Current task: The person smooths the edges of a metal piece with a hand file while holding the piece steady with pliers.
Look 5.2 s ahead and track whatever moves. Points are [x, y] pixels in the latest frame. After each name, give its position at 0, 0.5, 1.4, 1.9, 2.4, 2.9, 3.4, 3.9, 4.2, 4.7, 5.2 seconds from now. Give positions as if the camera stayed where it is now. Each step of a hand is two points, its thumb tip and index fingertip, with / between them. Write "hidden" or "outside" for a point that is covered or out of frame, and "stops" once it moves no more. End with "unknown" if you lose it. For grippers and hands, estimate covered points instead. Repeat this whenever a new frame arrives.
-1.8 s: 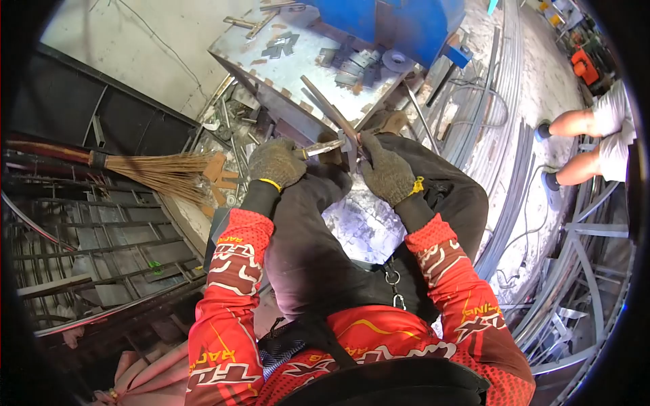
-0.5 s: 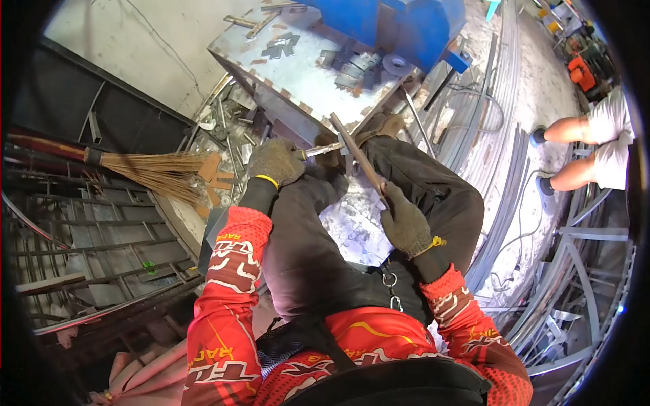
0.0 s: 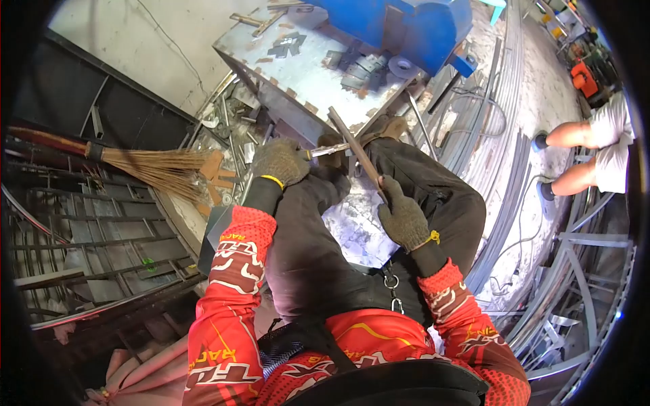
long metal hand file: [356, 149] [357, 147] [354, 104] [413, 145] [411, 152] [408, 150] [418, 139] [424, 132] [466, 111] [449, 131] [418, 146]
steel locking pliers: [318, 152] [317, 152] [316, 151] [289, 131] [286, 155] [298, 170] [337, 155] [355, 163] [388, 161] stops
small flat metal piece: [347, 147] [348, 146] [348, 143] [312, 102] [275, 117] [284, 131] [322, 125] [321, 145] [344, 151] [346, 146] [352, 147]
left hand: [305, 156]/[294, 153] [304, 157]/[295, 153] [301, 156]/[294, 152] [292, 148]/[282, 139] [317, 174]/[307, 172] [331, 191]/[325, 190] [356, 171]/[358, 176] [386, 184]/[391, 171] [405, 169]/[412, 161] [407, 166]/[411, 163] [405, 163]/[404, 159]
right hand: [381, 198]/[381, 173] [382, 196]/[383, 170] [377, 152]/[379, 130] [411, 197]/[423, 176] [409, 202]/[420, 180] [407, 201]/[422, 177] [401, 201]/[418, 180] [394, 190]/[414, 175] [429, 183]/[445, 169] [426, 181]/[440, 174] [410, 192]/[425, 171]

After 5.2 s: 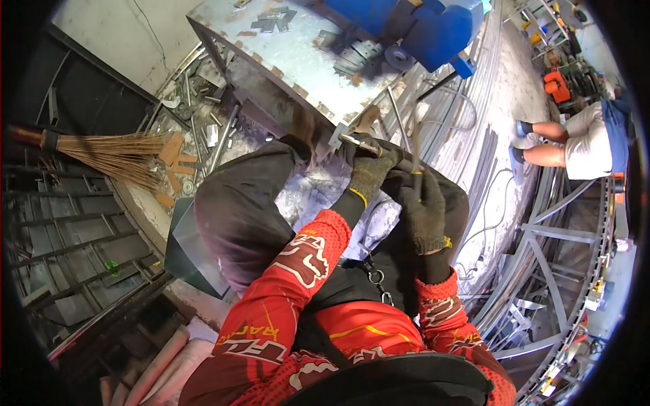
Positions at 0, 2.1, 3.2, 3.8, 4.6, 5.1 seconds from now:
long metal hand file: [415, 142] [372, 143] [354, 123] [335, 113] [349, 142] [336, 109]
steel locking pliers: [374, 150] [356, 152] [315, 150] stops
small flat metal piece: [338, 136] [336, 134] [328, 119] [324, 117] [328, 122] [328, 120]
left hand: [394, 156]/[392, 151] [378, 169]/[369, 162] [324, 175]/[319, 150] [321, 172]/[313, 156] [324, 175]/[317, 147] [327, 175]/[317, 148]
right hand: [406, 188]/[419, 168] [382, 213]/[394, 185] [357, 184]/[368, 157] [349, 175]/[357, 149] [362, 200]/[369, 175] [349, 170]/[355, 148]

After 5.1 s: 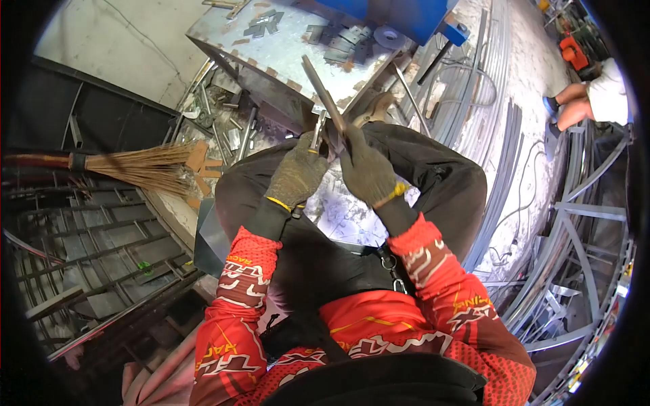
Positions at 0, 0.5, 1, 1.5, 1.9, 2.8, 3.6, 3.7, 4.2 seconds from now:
long metal hand file: [325, 97] [324, 85] [324, 90] [330, 98] [324, 83] [366, 105] [367, 107] [376, 119] [337, 105]
steel locking pliers: [316, 140] [316, 139] [314, 138] [316, 139] [315, 139] [315, 147] [325, 138] [336, 146] [296, 125]
small flat metal piece: [322, 110] [324, 110] [321, 110] [322, 111] [322, 111] [324, 112] [328, 110] [340, 110] [274, 75]
left hand: [327, 162]/[316, 137] [324, 163]/[319, 142] [324, 162]/[318, 135] [325, 163]/[317, 137] [326, 162]/[320, 142] [330, 163]/[327, 151] [333, 163]/[332, 152] [340, 163]/[339, 153] [312, 125]/[306, 123]
right hand: [347, 155]/[351, 132] [346, 138]/[350, 117] [346, 144]/[351, 122] [350, 154]/[355, 133] [342, 139]/[348, 120] [372, 174]/[385, 148] [364, 170]/[371, 152] [359, 187]/[364, 176] [331, 188]/[338, 177]

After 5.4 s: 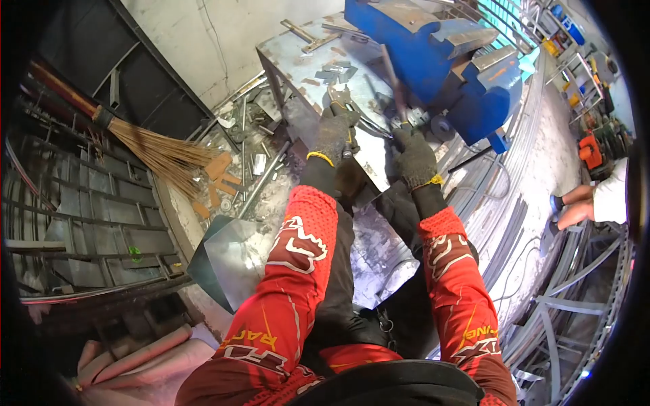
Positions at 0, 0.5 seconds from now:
long metal hand file: [395, 86] [438, 181]
steel locking pliers: [342, 112] [356, 133]
left hand: [357, 114]/[350, 115] [373, 154]/[359, 139]
right hand: [393, 146]/[395, 130] [411, 240]/[416, 228]

